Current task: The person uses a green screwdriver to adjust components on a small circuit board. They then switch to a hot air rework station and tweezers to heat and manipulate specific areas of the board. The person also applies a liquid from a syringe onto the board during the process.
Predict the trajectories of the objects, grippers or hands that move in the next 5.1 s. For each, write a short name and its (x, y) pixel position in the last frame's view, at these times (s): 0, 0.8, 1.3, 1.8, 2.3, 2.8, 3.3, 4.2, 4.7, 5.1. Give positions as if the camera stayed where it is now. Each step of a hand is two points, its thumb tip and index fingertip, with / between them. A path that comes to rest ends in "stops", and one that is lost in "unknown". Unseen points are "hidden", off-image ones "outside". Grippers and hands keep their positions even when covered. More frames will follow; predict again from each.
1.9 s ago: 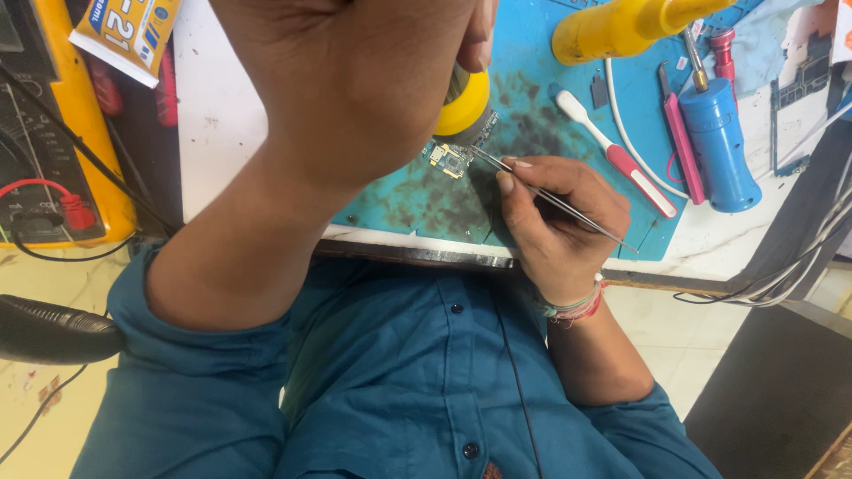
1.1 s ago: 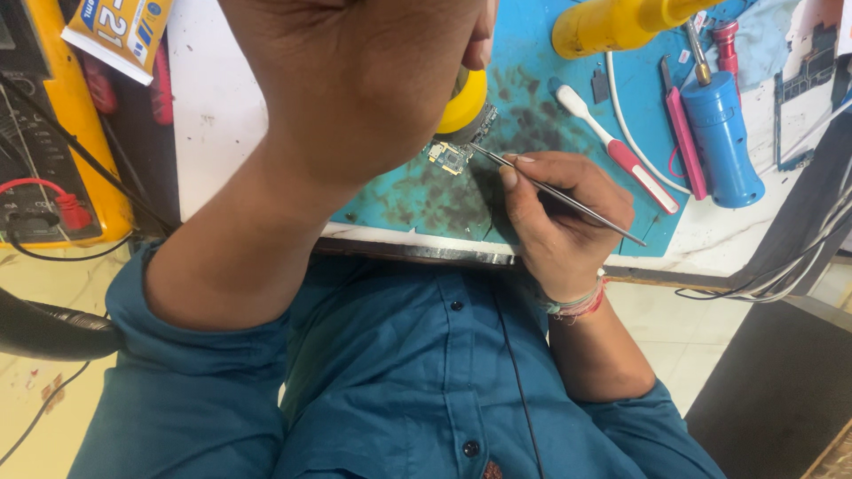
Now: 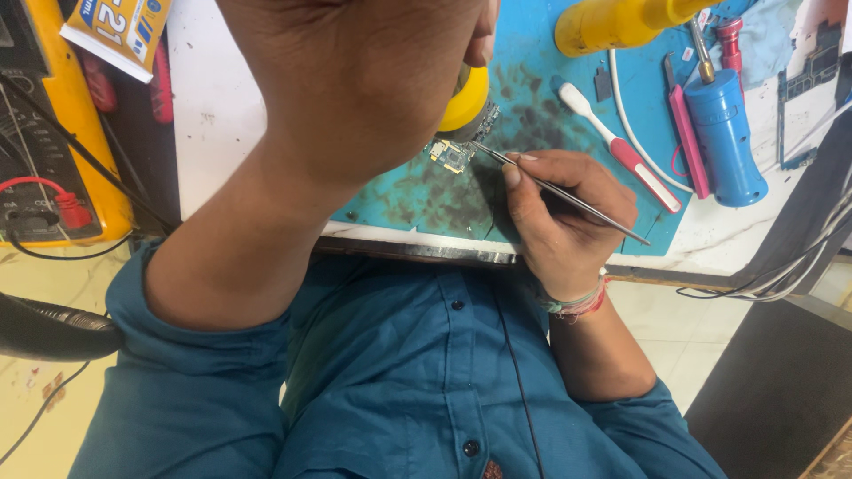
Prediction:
black and yellow hot air gun: (465, 98) (464, 99) (370, 206) hidden hidden hidden hidden hidden hidden hidden
metal tweezers: (560, 194) (560, 195) (567, 192) (569, 202) (570, 202) (586, 207) (573, 209) stops
small circuit board: (458, 148) (458, 148) (458, 148) (458, 148) (458, 148) (464, 140) (477, 145) (479, 134) stops
left hand: outside/(468, 41) outside/(458, 45) (264, 231)/(275, 210) unknown
right hand: (513, 170)/(524, 159) (513, 169)/(524, 158) (523, 168)/(537, 156) (523, 179)/(536, 167) (528, 180)/(541, 167) (548, 188)/(565, 164) (537, 185)/(558, 163) (541, 181)/(554, 173) (534, 174)/(549, 164) (537, 169)/(552, 160)

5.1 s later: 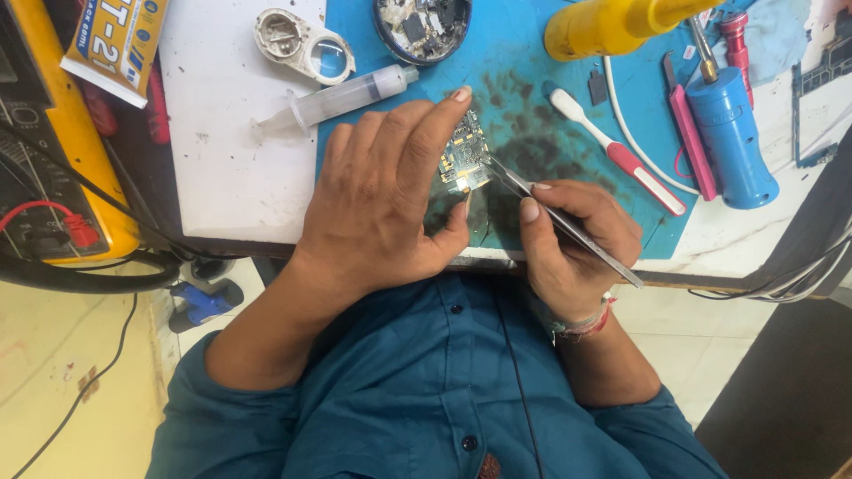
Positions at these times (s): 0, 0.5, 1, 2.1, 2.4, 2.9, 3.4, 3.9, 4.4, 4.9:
black and yellow hot air gun: hidden hidden hidden hidden hidden hidden hidden (430, 191) (248, 217) (297, 276)
metal tweezers: (564, 224) (563, 224) (562, 224) (565, 216) (565, 219) (563, 222) (558, 228) (579, 252) (521, 189) (490, 177)
small circuit board: (465, 153) (463, 152) (463, 154) (461, 163) (461, 163) (461, 163) (461, 163) (461, 163) (458, 155) (443, 176)
left hand: (458, 205)/(456, 95) (458, 204)/(452, 97) (459, 205)/(453, 98) outside/(19, 237) outside outside outside (317, 207)/(281, 191) (398, 157)/(347, 163) (241, 299)/(197, 303)
right hand: (524, 182)/(538, 173) (530, 198)/(542, 191) (529, 198)/(541, 190) (539, 198)/(552, 181) (539, 198)/(552, 183) (536, 204)/(550, 190) (531, 204)/(542, 188) (537, 197)/(548, 168) (472, 191)/(502, 142) (427, 161)/(445, 92)

